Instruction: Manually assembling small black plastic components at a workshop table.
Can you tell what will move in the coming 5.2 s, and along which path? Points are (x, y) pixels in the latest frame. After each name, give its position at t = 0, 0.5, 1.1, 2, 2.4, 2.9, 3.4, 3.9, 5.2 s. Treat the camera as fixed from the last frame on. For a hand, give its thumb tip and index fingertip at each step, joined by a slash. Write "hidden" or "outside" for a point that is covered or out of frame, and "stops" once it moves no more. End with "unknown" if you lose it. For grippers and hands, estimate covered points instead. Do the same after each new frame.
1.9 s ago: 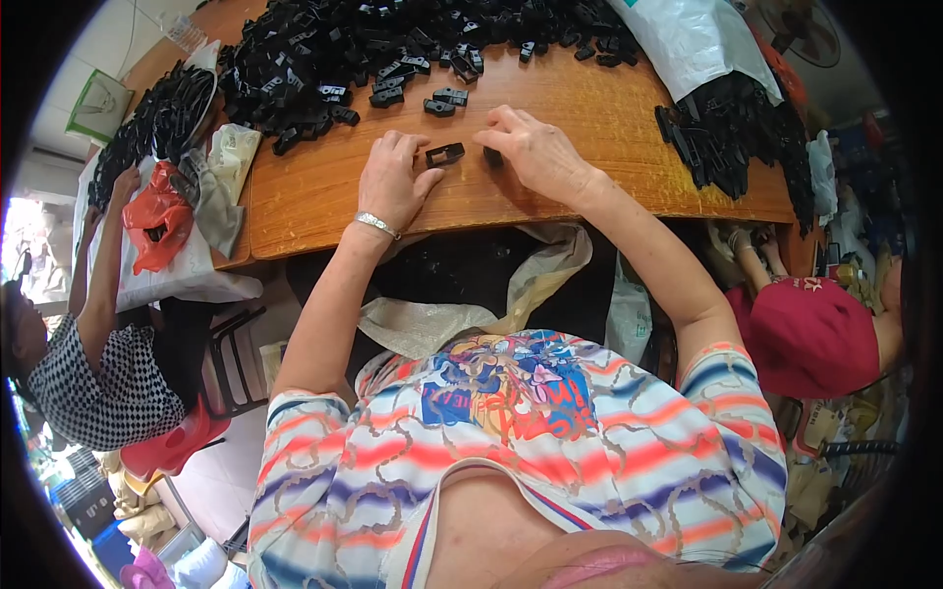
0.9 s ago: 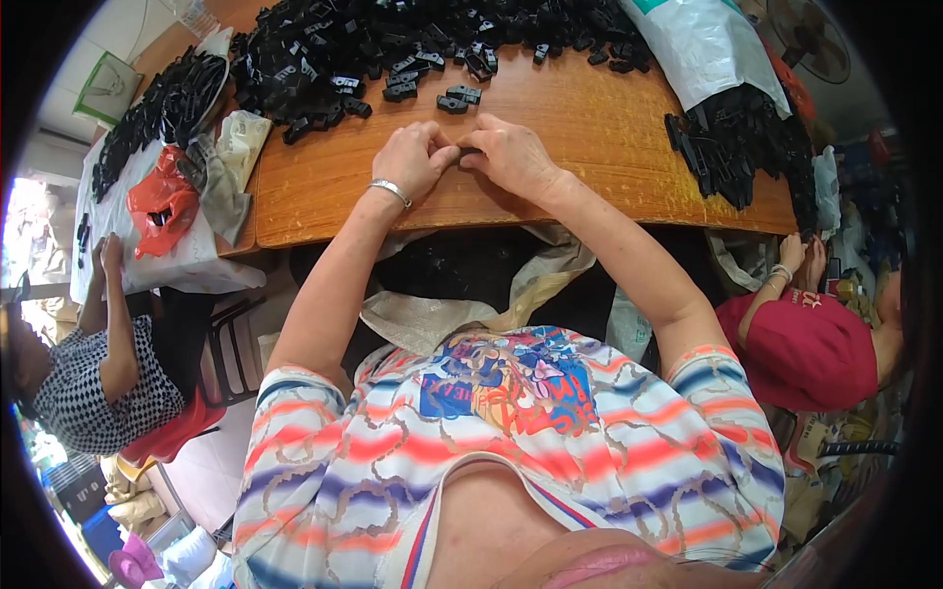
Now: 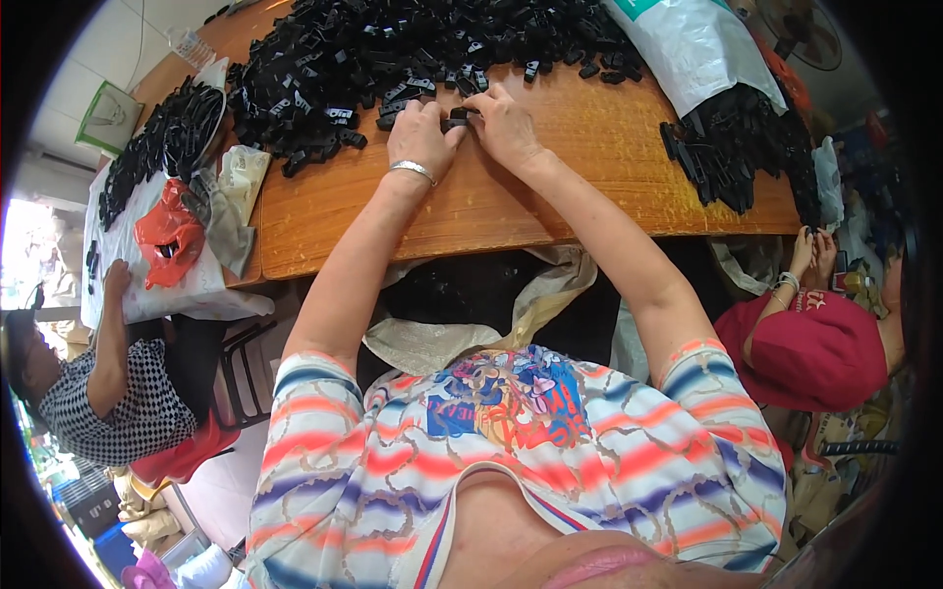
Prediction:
black plastic insert: (445, 122) (438, 131) (466, 150) (465, 174) hidden hidden hidden hidden hidden
black plastic housing: (460, 113) (465, 157) (455, 160) (464, 178) (466, 209) stops
black plastic housing: hidden hidden hidden hidden (475, 89) (467, 121) (461, 126) (464, 143) (495, 199)
black plastic insert: hidden hidden hidden hidden hidden (486, 97) (507, 122) (475, 139) hidden
left hand: (456, 124)/(441, 115) (433, 132)/(431, 125) (443, 160)/(439, 132) (462, 167)/(446, 167) (460, 104)/(470, 96) (477, 134)/(460, 128) (442, 134)/(446, 115) (463, 156)/(455, 135) (427, 140)/(420, 127)
right hand: (471, 115)/(467, 102) (471, 140)/(469, 133) (469, 158)/(473, 144) (468, 185)/(478, 167) (509, 90)/(504, 83) (478, 98)/(477, 89) (508, 128)/(516, 115) (480, 146)/(476, 132) (511, 68)/(504, 60)

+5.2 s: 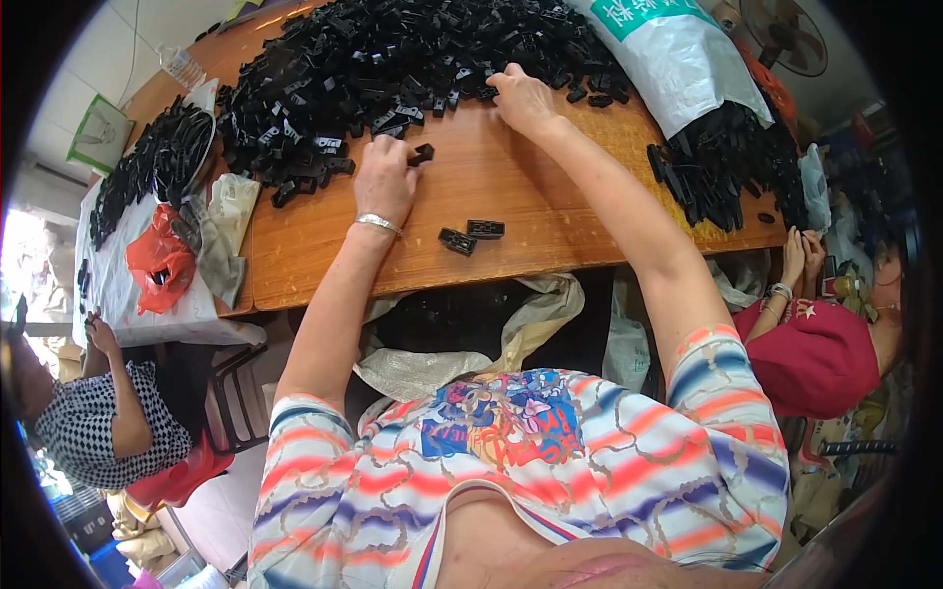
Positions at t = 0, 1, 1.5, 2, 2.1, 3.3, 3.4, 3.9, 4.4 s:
black plastic housing: (420, 155) (478, 176) (471, 180) (486, 205) (482, 213) (492, 217) stops
black plastic insert: (492, 91) (503, 154) (480, 171) hidden hidden hidden hidden hidden hidden
black plastic insert: hidden hidden hidden hidden hidden (498, 150) (495, 149) (485, 166) (458, 170)
left hand: (416, 168)/(409, 155) (459, 177)/(470, 161) (467, 186)/(467, 169) (469, 175)/(458, 172) (432, 157)/(424, 148) (442, 190)/(433, 166) (438, 190)/(431, 168) (431, 190)/(422, 169) (438, 189)/(434, 172)
right hand: (500, 93)/(492, 84) (505, 160)/(508, 145) (485, 179)/(480, 164) (496, 202)/(492, 185) (495, 203)/(489, 187) (505, 156)/(503, 143) (503, 153)/(502, 141) (495, 178)/(494, 152) (468, 174)/(466, 161)

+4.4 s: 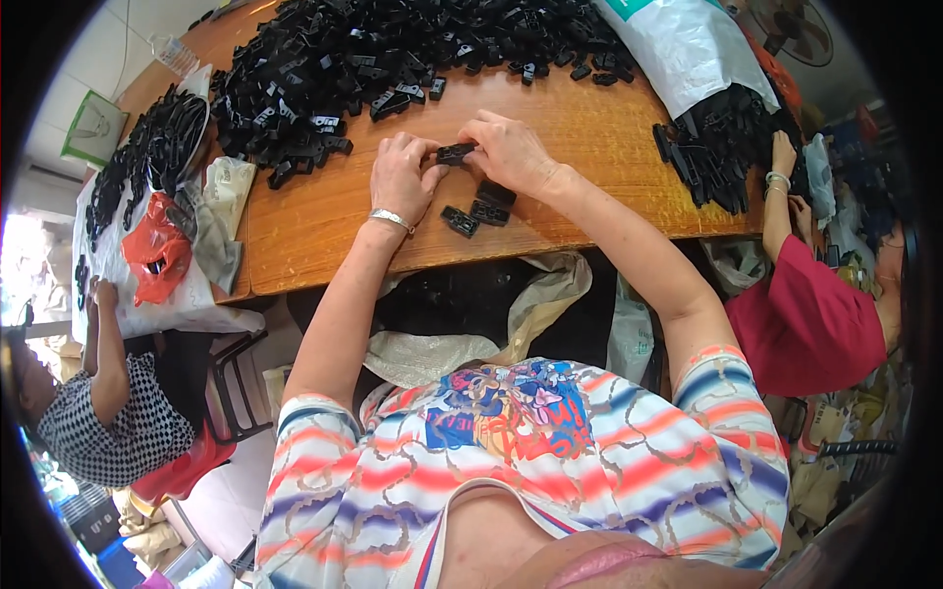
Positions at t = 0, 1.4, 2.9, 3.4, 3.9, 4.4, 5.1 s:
black plastic housing: (448, 158) (467, 183) stops
black plastic housing: hidden (442, 121) (444, 131) (444, 136) (434, 140) (446, 155) (455, 144)
left hand: (439, 168)/(434, 151) (435, 129)/(432, 125) (435, 136)/(438, 121) (434, 147)/(440, 124) (412, 134)/(421, 122) (422, 159)/(418, 145) (452, 147)/(451, 124)
right hand: (470, 153)/(467, 140) (456, 107)/(460, 98) (459, 140)/(466, 122) (463, 144)/(462, 126) (450, 151)/(465, 138) (461, 114)/(480, 102) (494, 143)/(506, 130)

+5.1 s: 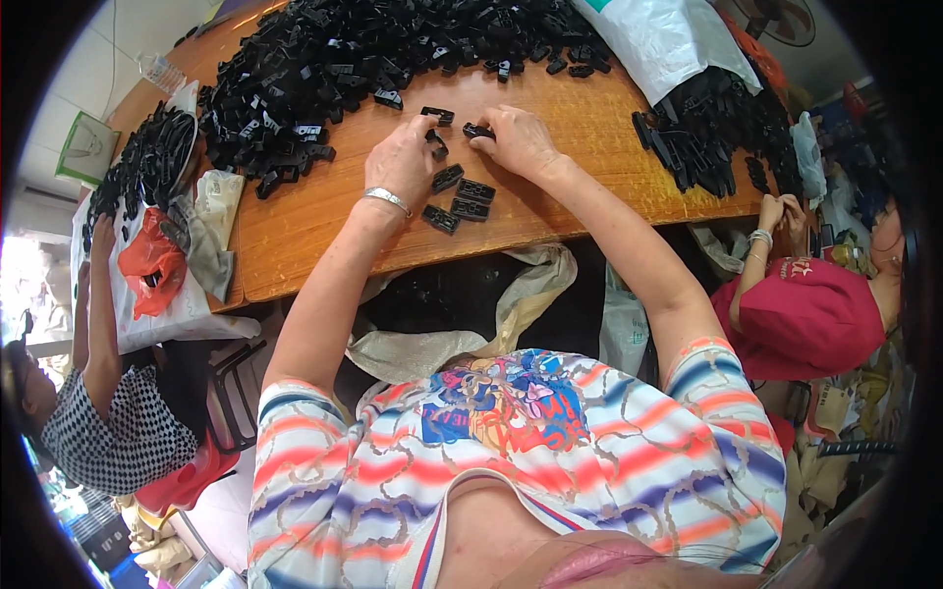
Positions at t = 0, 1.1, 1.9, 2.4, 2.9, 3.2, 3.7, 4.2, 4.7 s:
black plastic housing: (436, 144) (435, 153) (443, 175) stops
black plastic housing: (438, 115) (438, 115) (442, 119) (437, 135) (434, 135) (431, 136) (445, 158) (461, 169) (461, 169)
black plastic insert: (479, 133) (445, 147) hidden hidden hidden hidden hidden hidden hidden
black plastic insert: hidden hidden (497, 72) (485, 103) (445, 128) (442, 131) hidden hidden hidden
black plastic housing: hidden hidden hidden hidden hidden hidden hidden (418, 115) (440, 124)
black plastic insert: hidden hidden hidden hidden hidden hidden hidden (496, 68) (477, 109)
left hand: (434, 147)/(431, 125) (428, 142)/(418, 145) (437, 127)/(435, 112) (429, 146)/(423, 126) (430, 147)/(423, 133) (434, 147)/(424, 136) (431, 142)/(425, 140) (407, 104)/(410, 102) (431, 117)/(427, 109)
right hand: (475, 141)/(487, 127) (449, 153)/(443, 137) (507, 66)/(502, 64) (481, 102)/(484, 92) (443, 137)/(440, 121) (442, 143)/(436, 127) (450, 154)/(448, 141) (499, 71)/(501, 59) (494, 96)/(484, 84)

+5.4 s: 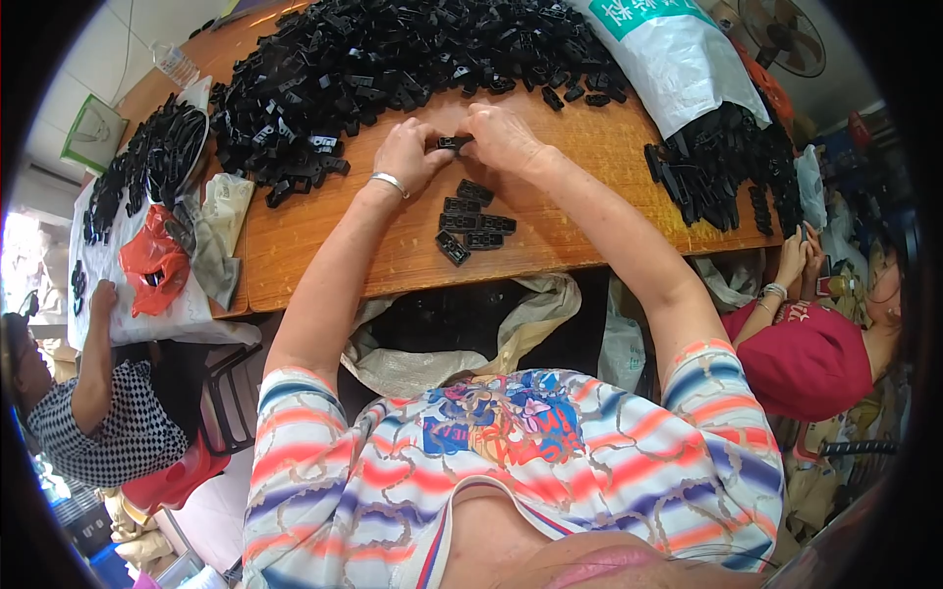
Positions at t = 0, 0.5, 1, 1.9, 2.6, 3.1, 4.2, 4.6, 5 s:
black plastic housing: (448, 144) (460, 176) (463, 179) (463, 179) (462, 173) hidden hidden hidden hidden
black plastic housing: hidden hidden hidden (442, 138) (460, 162) hidden hidden hidden hidden
black plastic insert: hidden hidden (465, 76) (454, 131) hidden hidden hidden hidden hidden
left hand: (445, 151)/(436, 139) (437, 142)/(434, 138) (421, 115)/(410, 111) (439, 148)/(435, 130) (452, 154)/(442, 152) (442, 282)/(437, 280) (427, 154)/(417, 104) (419, 149)/(404, 116) (422, 151)/(409, 114)
right hand: (464, 147)/(464, 137) (472, 176)/(469, 162) (477, 89)/(465, 80) (457, 137)/(450, 125) (468, 153)/(459, 148) (472, 300)/(462, 292) (451, 89)/(443, 79) (416, 88)/(414, 75) (468, 118)/(462, 106)

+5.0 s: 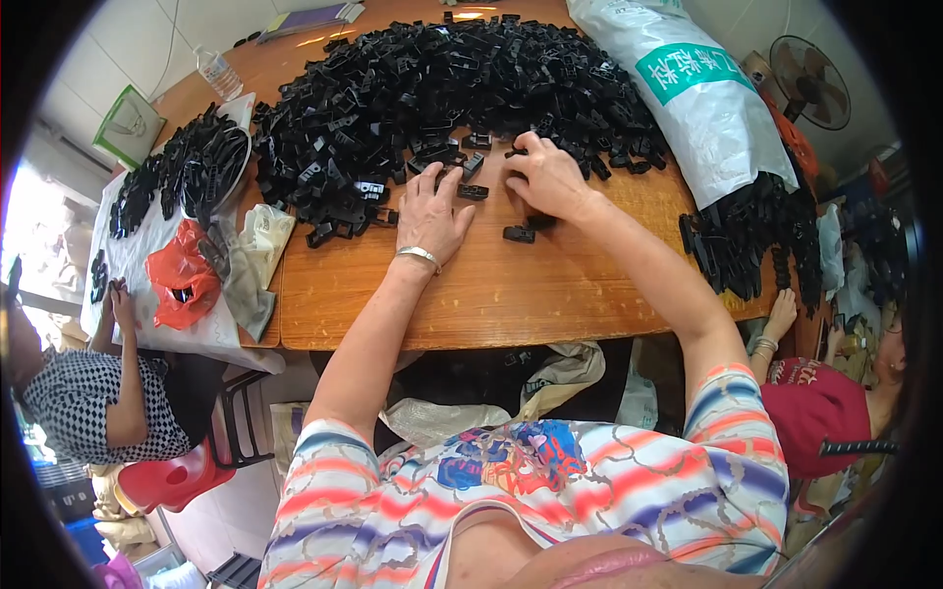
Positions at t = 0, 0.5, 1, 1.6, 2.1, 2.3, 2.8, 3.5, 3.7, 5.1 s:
black plastic housing: hidden hidden hidden (471, 273) (464, 270) (462, 276) (461, 290) (470, 287) (476, 302) hidden
black plastic insert: hidden hidden hidden (518, 230) (505, 213) (512, 270) (472, 282) hidden hidden hidden
black plastic housing: hidden hidden hidden (473, 264) (470, 266) (470, 266) (470, 266) (470, 266) (470, 266) (474, 283)
left hand: (467, 207)/(458, 168) (471, 213)/(461, 171) (467, 206)/(463, 173) (478, 280)/(472, 234) (463, 281)/(460, 253) (457, 283)/(459, 258) (454, 301)/(454, 258) (456, 284)/(452, 264) (460, 299)/(457, 274) (459, 284)/(455, 265)
right hand: (514, 177)/(510, 165) (455, 105)/(459, 85) (492, 153)/(490, 131) (541, 231)/(537, 225) (505, 215)/(506, 206) (518, 257)/(521, 244) (482, 292)/(477, 275) (480, 296)/(472, 280) (480, 312)/(480, 298) (514, 282)/(512, 263)

